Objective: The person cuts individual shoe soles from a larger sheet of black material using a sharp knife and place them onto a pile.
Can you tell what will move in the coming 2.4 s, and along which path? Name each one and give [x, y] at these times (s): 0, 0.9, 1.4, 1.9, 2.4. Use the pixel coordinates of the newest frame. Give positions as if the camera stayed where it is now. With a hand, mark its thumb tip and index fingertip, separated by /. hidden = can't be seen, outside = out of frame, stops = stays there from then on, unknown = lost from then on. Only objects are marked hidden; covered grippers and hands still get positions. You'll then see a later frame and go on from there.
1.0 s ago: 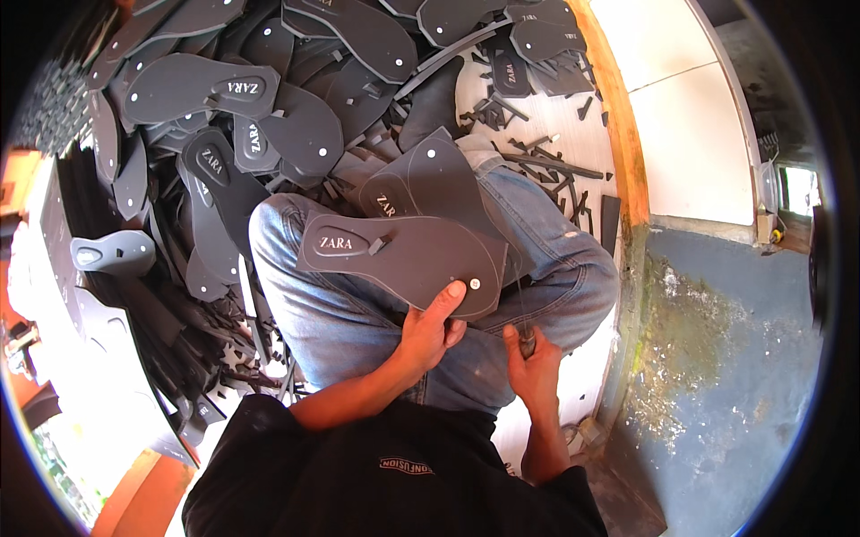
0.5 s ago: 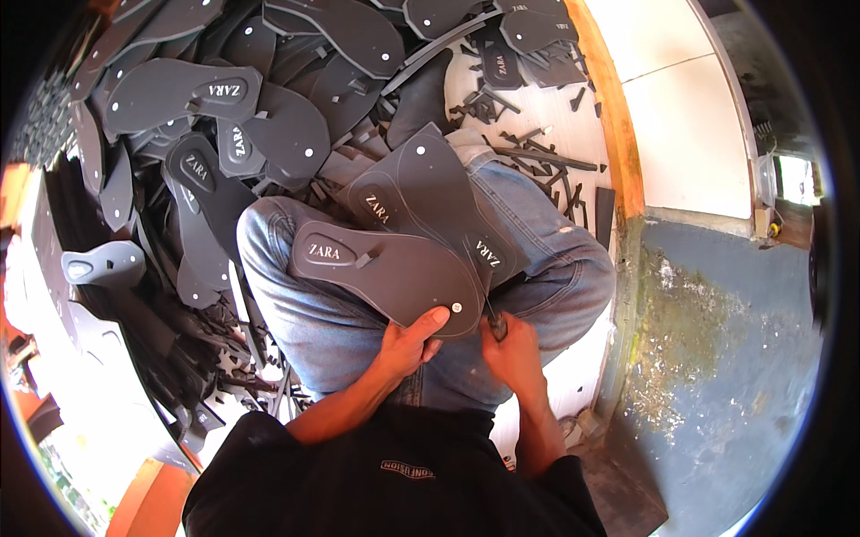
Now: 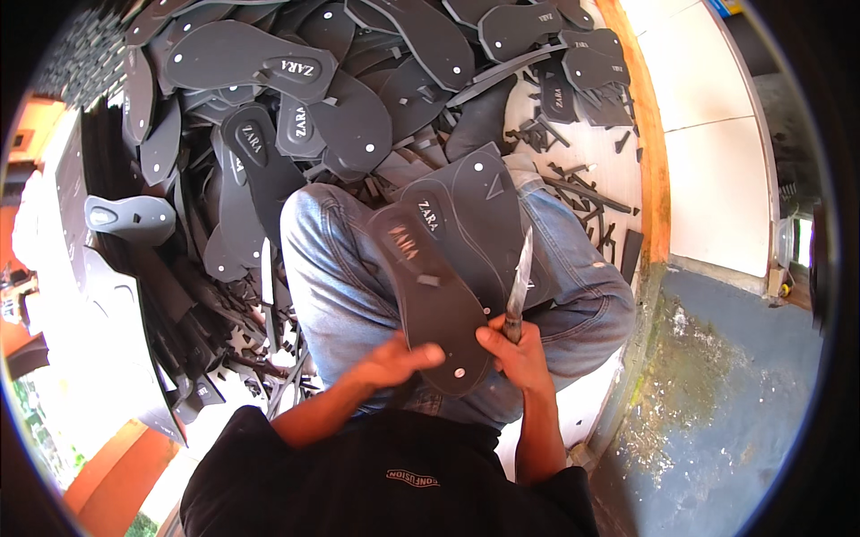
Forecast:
black ZARA shoe sole: [429, 298] [424, 378] [448, 259] [435, 268] [421, 279]
knife with dark handle: [517, 295] [483, 327] [607, 267] [527, 350] [503, 343]
left hand: [435, 332]/[440, 309] [445, 299]/[452, 305] [447, 288]/[464, 291] [484, 290]/[488, 296] [469, 314]/[469, 312]
right hand: [484, 330]/[486, 339] [470, 327]/[483, 331] [554, 267]/[545, 283] [511, 352]/[520, 372] [496, 351]/[498, 360]

